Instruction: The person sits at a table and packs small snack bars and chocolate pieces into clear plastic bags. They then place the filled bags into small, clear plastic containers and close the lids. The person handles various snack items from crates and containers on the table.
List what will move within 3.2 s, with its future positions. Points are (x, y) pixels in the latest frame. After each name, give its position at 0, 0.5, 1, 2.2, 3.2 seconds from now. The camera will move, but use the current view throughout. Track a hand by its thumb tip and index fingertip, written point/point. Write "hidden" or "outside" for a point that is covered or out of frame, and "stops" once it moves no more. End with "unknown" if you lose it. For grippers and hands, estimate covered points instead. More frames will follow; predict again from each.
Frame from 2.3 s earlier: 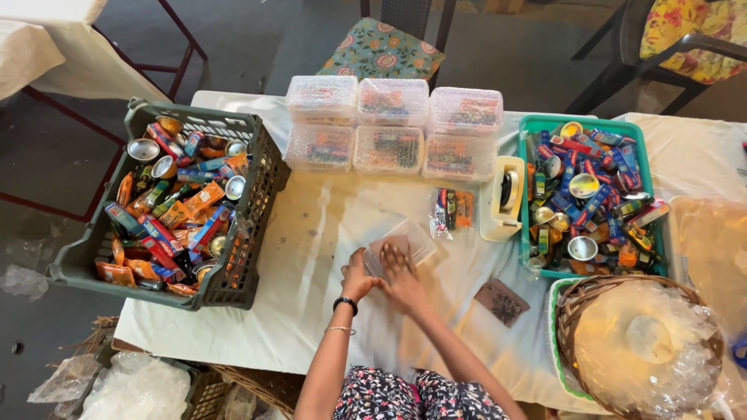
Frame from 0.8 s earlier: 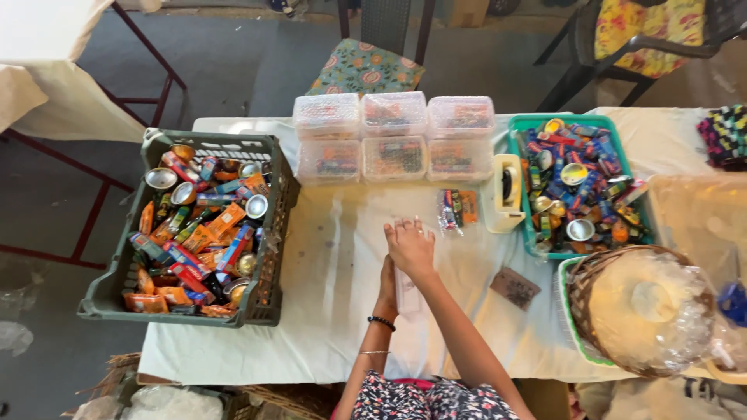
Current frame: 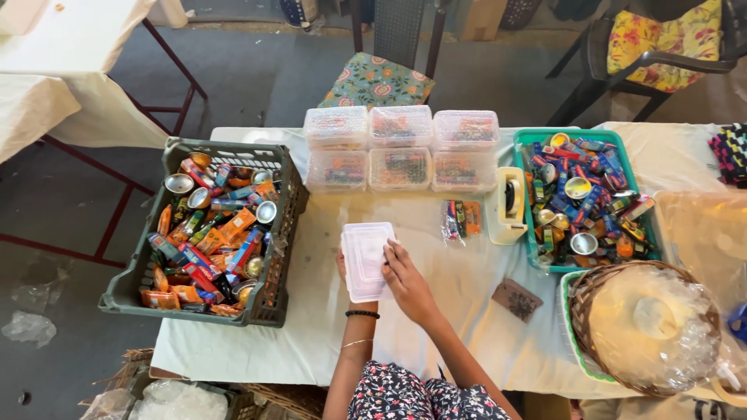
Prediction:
clear plastic lidded container: (369, 260) (394, 275) (383, 249) (411, 288) (409, 261)
left hand: (339, 246)/(360, 229) (361, 243)/(387, 222) (354, 236)/(379, 227) (372, 274)/(393, 274) (417, 294)/(407, 259)
right hand: (386, 268)/(387, 247) (371, 232)/(379, 204) (363, 280)/(374, 242) (398, 307)/(387, 281) (446, 245)/(446, 257)

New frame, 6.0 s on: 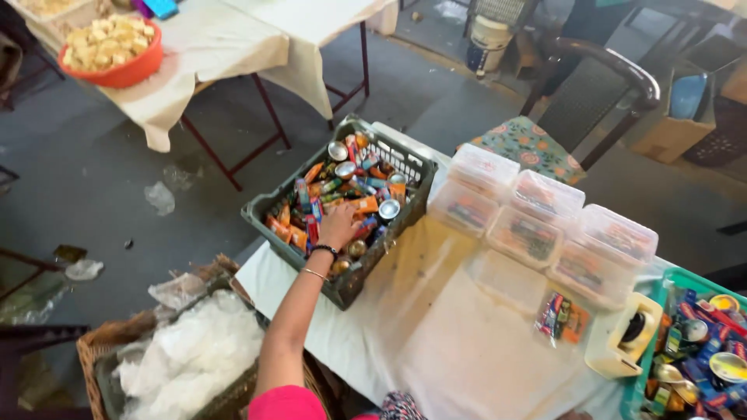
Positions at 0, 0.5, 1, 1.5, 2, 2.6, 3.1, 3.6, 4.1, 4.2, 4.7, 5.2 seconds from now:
brown wiping cloth: hidden outside (573, 419) (559, 407) (509, 326) (510, 326) (508, 324) (509, 323) (496, 318) (500, 325) (481, 316) (475, 311)
small red and blue box: (363, 228) (374, 203) (358, 191) (465, 284) (478, 312) (476, 313) (476, 312) (472, 312) (473, 310) (475, 309) (480, 311) (484, 310)
left hand: (361, 223)/(357, 208) (376, 211)/(374, 196) (365, 188)/(363, 195) (455, 290)/(464, 275) (468, 320)/(474, 300) (461, 321)/(468, 289) (463, 320)/(464, 282) (462, 317)/(464, 286) (462, 309)/(463, 294) (464, 307)/(463, 298) (459, 311)/(463, 299) (456, 308)/(460, 298)

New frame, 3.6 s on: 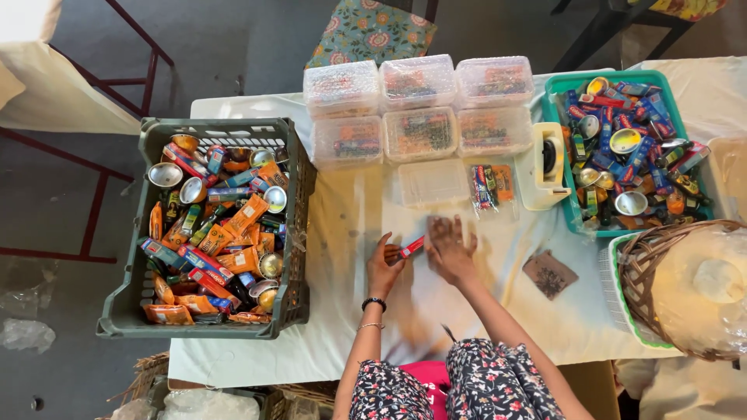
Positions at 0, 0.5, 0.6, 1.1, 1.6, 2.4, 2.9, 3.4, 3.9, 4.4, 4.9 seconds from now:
brown wiping cloth: (444, 236) (432, 240) (438, 243) (419, 246) (411, 248) (416, 250) (417, 250) (431, 245) (433, 253) (420, 248) (417, 255)
right hand: (427, 250)/(432, 223) (412, 255)/(414, 230) (420, 247)/(425, 224) (406, 259)/(407, 236) (397, 264)/(399, 237) (405, 267)/(402, 244) (406, 267)/(403, 243) (416, 261)/(417, 235) (427, 249)/(434, 222) (405, 266)/(405, 239) (402, 270)/(402, 242)

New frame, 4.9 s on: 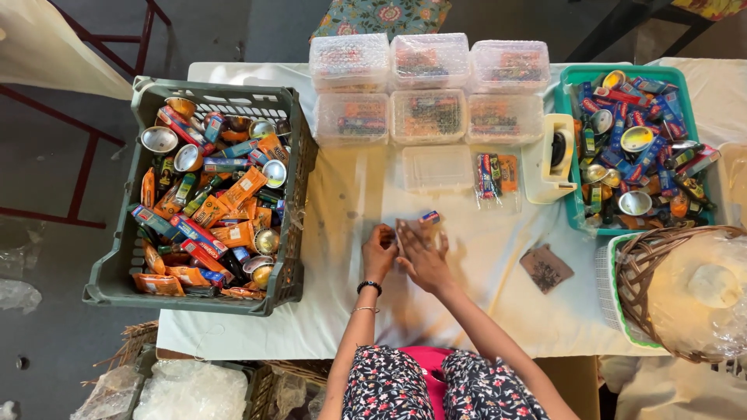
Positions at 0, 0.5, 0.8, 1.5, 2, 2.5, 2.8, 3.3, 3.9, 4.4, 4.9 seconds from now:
brown wiping cloth: (417, 243) (424, 230) (420, 233) (427, 235) (417, 238) (430, 244) (418, 255) (411, 240) (389, 256) (402, 252) (437, 260)
small red and blue box: (417, 226) (409, 224) (412, 224) (400, 224) (409, 227) (412, 234) (402, 233) (405, 247) (374, 247) (369, 250) (369, 250)
left hand: (396, 240)/(391, 230) (397, 239)/(391, 229) (395, 238)/(391, 230) (390, 229)/(390, 231) (395, 236)/(395, 232) (409, 239)/(401, 228) (407, 238)/(397, 226) (406, 242)/(411, 243) (358, 232)/(336, 227) (273, 184)/(266, 174) (271, 189)/(261, 170)
right hand: (400, 256)/(402, 228) (409, 246)/(412, 218) (408, 249)/(408, 221) (422, 234)/(419, 209) (402, 244)/(393, 225) (428, 237)/(426, 227) (419, 246)/(420, 236) (411, 241)/(406, 232) (387, 260)/(382, 246) (397, 255)/(396, 244) (436, 248)/(438, 244)

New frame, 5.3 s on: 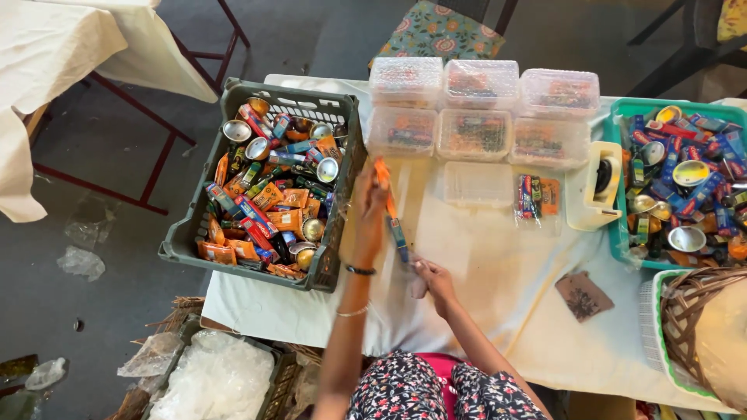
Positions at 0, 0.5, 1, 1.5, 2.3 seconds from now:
brown wiping cloth: (419, 280) (444, 258) (451, 256) (456, 247) (445, 263)
orange snack packet: (383, 181) (435, 236) (443, 245) (437, 252) (436, 250)
left hand: (380, 185)/(379, 161) (426, 229)/(443, 212) (436, 233)/(463, 223) (427, 235)/(449, 228) (424, 234)/(451, 228)
right hand: (420, 265)/(414, 263) (435, 268)/(431, 255) (439, 270)/(434, 249) (443, 265)/(452, 232) (433, 280)/(436, 245)

